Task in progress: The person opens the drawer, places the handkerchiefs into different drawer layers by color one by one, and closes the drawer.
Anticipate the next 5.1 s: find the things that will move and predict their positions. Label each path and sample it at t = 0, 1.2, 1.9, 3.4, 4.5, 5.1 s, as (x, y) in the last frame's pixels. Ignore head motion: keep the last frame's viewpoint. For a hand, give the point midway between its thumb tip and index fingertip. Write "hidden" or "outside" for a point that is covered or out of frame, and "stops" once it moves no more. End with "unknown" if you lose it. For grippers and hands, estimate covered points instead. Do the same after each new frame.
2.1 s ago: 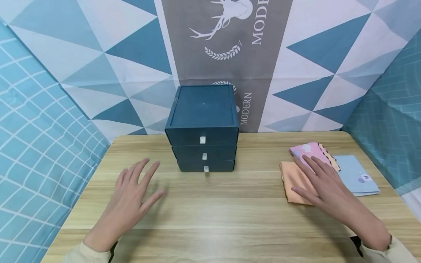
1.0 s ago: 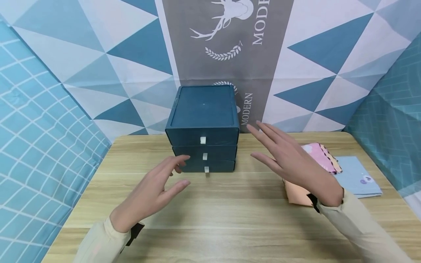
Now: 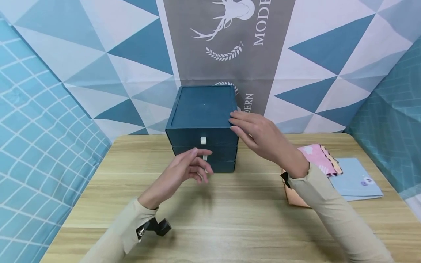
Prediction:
dark teal drawer with white tab: (203, 137) (203, 137) (203, 137) (203, 141) (202, 148) (202, 151)
left hand: (200, 151) (206, 145) (206, 146) (202, 155) (202, 169) (202, 176)

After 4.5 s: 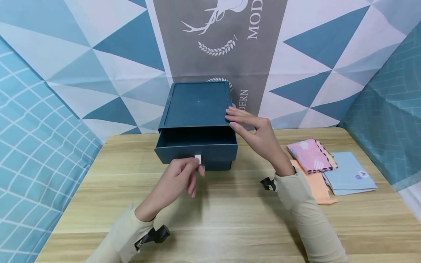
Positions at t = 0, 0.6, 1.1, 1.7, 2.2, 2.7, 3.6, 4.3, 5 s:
dark teal drawer with white tab: (197, 147) (197, 151) (196, 157) (197, 164) stops
left hand: (197, 169) (196, 177) (196, 193) (196, 212) (195, 214) (191, 214) stops
right hand: (226, 121) (226, 121) (226, 121) (227, 121) (226, 121) (266, 112) (311, 176) (307, 169) (313, 165)

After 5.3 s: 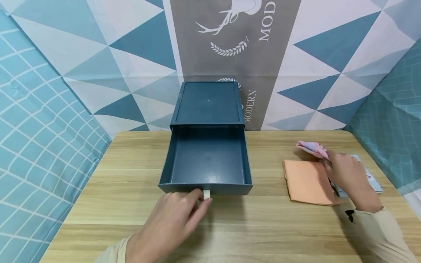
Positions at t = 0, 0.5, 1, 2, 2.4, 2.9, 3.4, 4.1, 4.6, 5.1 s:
folded pink patterned handkerchief: (314, 150) (312, 148) (313, 147) (309, 139) (308, 136) (292, 127) (254, 133) (203, 142) (195, 149) (195, 148)
right hand: (326, 163) (328, 156) (325, 156) (326, 146) (322, 141) (308, 134) (273, 137) (220, 137) (205, 146) (201, 160)

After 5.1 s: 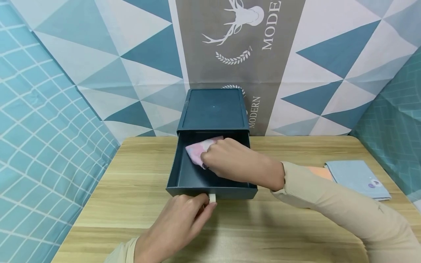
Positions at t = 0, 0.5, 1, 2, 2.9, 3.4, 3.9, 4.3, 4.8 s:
dark teal drawer with white tab: (210, 172) (212, 172) (213, 173) (213, 173) (212, 168) (211, 164) (212, 159) (213, 150) (213, 141)
folded pink patterned handkerchief: (201, 150) (198, 147) (210, 154) (210, 154) (210, 154) (210, 154) (210, 154) (210, 154) hidden
left hand: (209, 213) (209, 212) (209, 212) (209, 210) (211, 201) (208, 192) (209, 182) (210, 169) (212, 156)
right hand: (206, 164) (197, 160) (198, 151) (234, 125) stops

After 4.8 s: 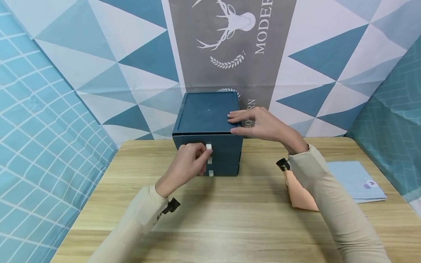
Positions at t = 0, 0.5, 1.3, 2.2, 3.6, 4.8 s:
dark teal drawer with white tab: (214, 159) (214, 159) (210, 156) (212, 155) (209, 160) (208, 167)
left hand: (207, 158) (206, 153) (206, 166) (207, 166) (206, 171) (204, 194)

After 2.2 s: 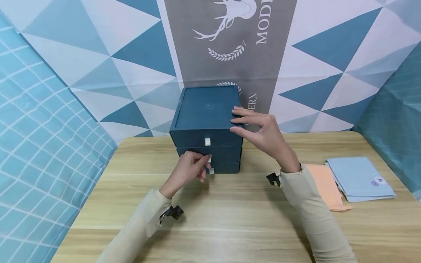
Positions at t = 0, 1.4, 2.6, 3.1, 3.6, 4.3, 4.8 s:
dark teal drawer with white tab: (210, 155) (207, 160) (205, 168) (203, 174) (205, 179) stops
left hand: (206, 165) (205, 169) (203, 194) (199, 207) (199, 220) (201, 228) (204, 229)

